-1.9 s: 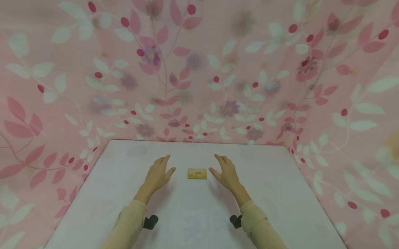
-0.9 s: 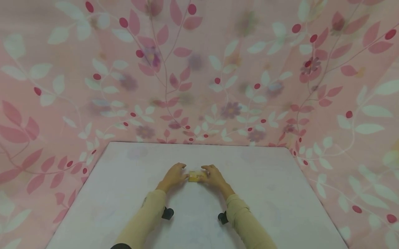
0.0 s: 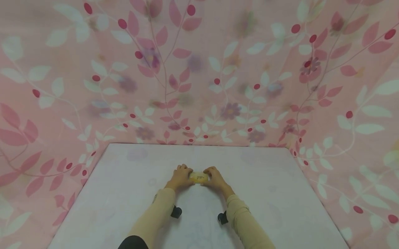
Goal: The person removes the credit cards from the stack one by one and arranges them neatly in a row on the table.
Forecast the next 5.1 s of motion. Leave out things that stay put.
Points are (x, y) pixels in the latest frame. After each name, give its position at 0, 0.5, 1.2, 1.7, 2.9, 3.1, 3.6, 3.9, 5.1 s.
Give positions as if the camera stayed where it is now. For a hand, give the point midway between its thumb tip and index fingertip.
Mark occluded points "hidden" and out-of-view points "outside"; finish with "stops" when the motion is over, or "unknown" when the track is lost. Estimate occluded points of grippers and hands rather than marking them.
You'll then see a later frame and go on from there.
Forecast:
gold credit card: (199, 178) (199, 178) (198, 181) (199, 182) (195, 183) (193, 183) (188, 184) (186, 186) (177, 192)
left hand: (192, 178) (192, 178) (191, 179) (192, 179) (188, 183) (187, 184) (181, 186) (179, 187) (169, 193)
right hand: (201, 179) (201, 179) (202, 179) (202, 184) (198, 185) (196, 185) (192, 187) (190, 188) (181, 193)

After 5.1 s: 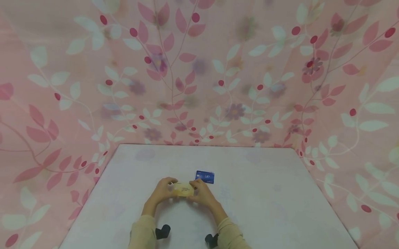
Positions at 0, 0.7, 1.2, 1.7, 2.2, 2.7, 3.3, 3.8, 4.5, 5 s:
gold credit card: (183, 190) (173, 193) (164, 195) (159, 197) (156, 199) stops
left hand: (176, 191) (165, 194) (156, 196) (150, 198) (147, 200) (147, 203) stops
right hand: (187, 191) (176, 195) (168, 197) (162, 199) (159, 201) stops

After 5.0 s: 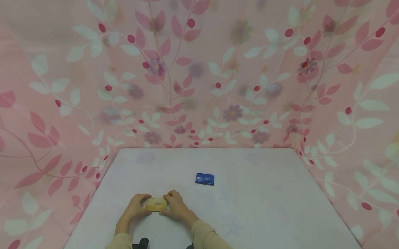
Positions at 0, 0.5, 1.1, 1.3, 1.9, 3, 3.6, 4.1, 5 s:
left hand: (148, 207) (148, 207) (149, 207) (148, 207) (149, 205) (156, 199) (165, 196) (169, 194) (179, 190)
right hand: (159, 206) (159, 206) (160, 206) (160, 206) (160, 203) (166, 199) (172, 196) (179, 193) (187, 188)

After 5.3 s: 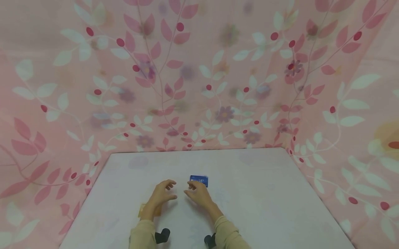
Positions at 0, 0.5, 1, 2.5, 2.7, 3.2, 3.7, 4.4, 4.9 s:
left hand: (174, 192) (180, 187) (184, 186) (190, 183) stops
right hand: (184, 189) (190, 186) (194, 185) (200, 184) stops

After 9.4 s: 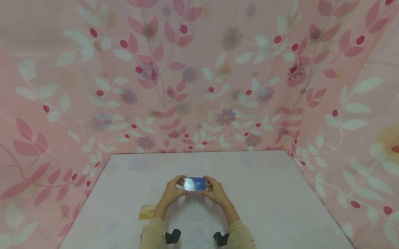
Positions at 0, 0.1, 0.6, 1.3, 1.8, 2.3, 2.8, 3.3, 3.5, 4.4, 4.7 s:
blue credit card: (195, 184) (195, 185) (196, 185) (195, 189) (195, 192) (194, 193) (194, 196) (194, 198) (193, 199) (193, 202) (193, 204)
left hand: (185, 185) (185, 186) (186, 187) (185, 190) (185, 193) (184, 195) (184, 198) (184, 200) (184, 201) (184, 205) (184, 206)
right hand: (200, 186) (201, 186) (202, 188) (201, 191) (201, 193) (200, 195) (200, 198) (199, 200) (199, 201) (198, 205) (198, 205)

